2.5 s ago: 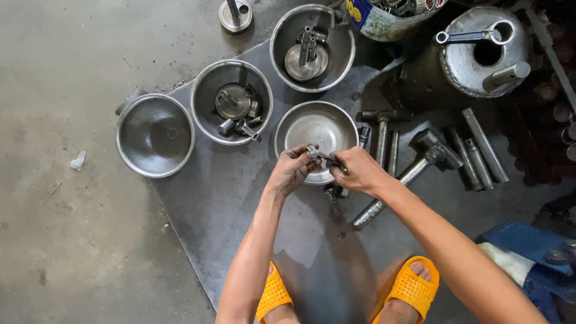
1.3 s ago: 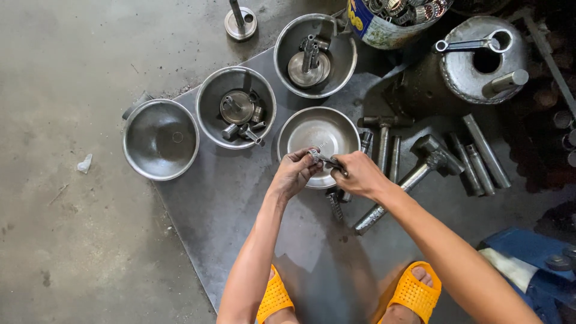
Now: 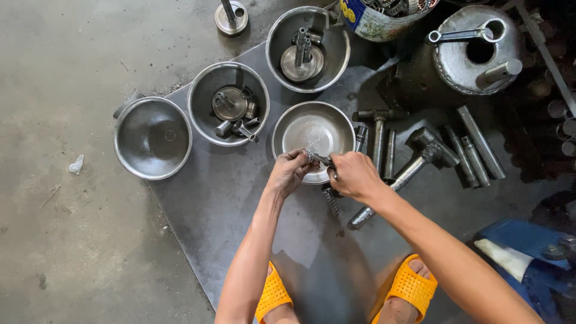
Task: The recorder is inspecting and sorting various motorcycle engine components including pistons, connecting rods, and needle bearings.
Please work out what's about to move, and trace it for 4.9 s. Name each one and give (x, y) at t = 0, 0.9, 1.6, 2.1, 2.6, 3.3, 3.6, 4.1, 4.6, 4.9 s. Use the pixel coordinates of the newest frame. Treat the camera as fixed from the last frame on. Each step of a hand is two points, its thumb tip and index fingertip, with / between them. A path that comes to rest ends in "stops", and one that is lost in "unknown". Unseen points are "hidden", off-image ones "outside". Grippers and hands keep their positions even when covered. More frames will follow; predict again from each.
silver needle bearing: (309, 155) (307, 154) (309, 157) (308, 156) (310, 156) (307, 156) (309, 156) (310, 169) (314, 178) (312, 172)
metal pliers: (327, 161) (326, 160) (326, 162) (327, 162) (330, 164) (327, 163) (327, 163) (332, 227) (320, 234) (328, 233)
left hand: (306, 154)/(311, 153) (306, 155)/(311, 150) (306, 154)/(312, 152) (306, 156)/(312, 153) (306, 155)/(312, 150) (307, 156)/(311, 153) (307, 155)/(312, 151) (311, 170)/(316, 165) (317, 178)/(314, 178) (317, 178)/(315, 173)
right hand: (333, 169)/(338, 167) (335, 167)/(335, 163) (333, 169)/(336, 166) (333, 169)/(337, 166) (333, 171)/(333, 168) (334, 168)/(337, 165) (335, 170)/(338, 167) (342, 234)/(335, 224) (330, 241)/(326, 230) (337, 214)/(339, 209)

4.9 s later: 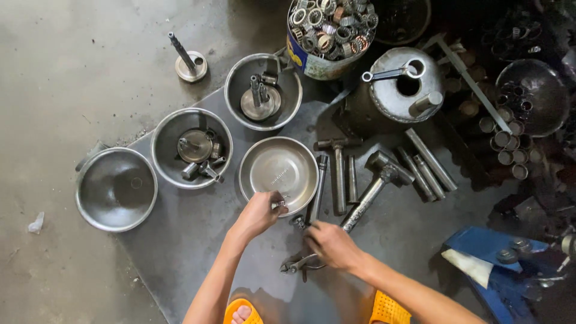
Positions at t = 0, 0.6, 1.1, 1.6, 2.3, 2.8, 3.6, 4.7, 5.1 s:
silver needle bearing: (280, 203) (280, 196) (386, 103) (394, 99) (395, 102) stops
dark steel bearing cage: hidden hidden hidden hidden outside outside hidden (379, 11) (379, 11)
left hand: (284, 208)/(282, 204) (286, 203)/(281, 195) (386, 117)/(383, 107) (397, 110)/(395, 93) (394, 115)/(394, 93) (401, 117)/(390, 85) (398, 118)/(389, 86) (396, 117)/(391, 85) (394, 122)/(388, 89)
right hand: (307, 241)/(309, 236) (320, 205)/(318, 201) (450, 79)/(456, 71) (428, 19)/(428, 12) outside outside (391, 14)/(384, 1) outside outside

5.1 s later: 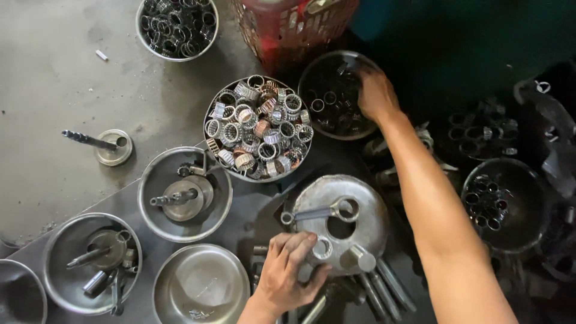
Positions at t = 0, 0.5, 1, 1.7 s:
steel bearing cage: hidden (354, 66) (396, 97) (235, 291)
left hand: (326, 264)/(312, 236) (325, 265)/(311, 235) (326, 265)/(314, 238) (219, 302)/(222, 258)
right hand: (366, 85)/(350, 64) (353, 84)/(351, 75) (394, 100)/(407, 79) (237, 297)/(240, 286)

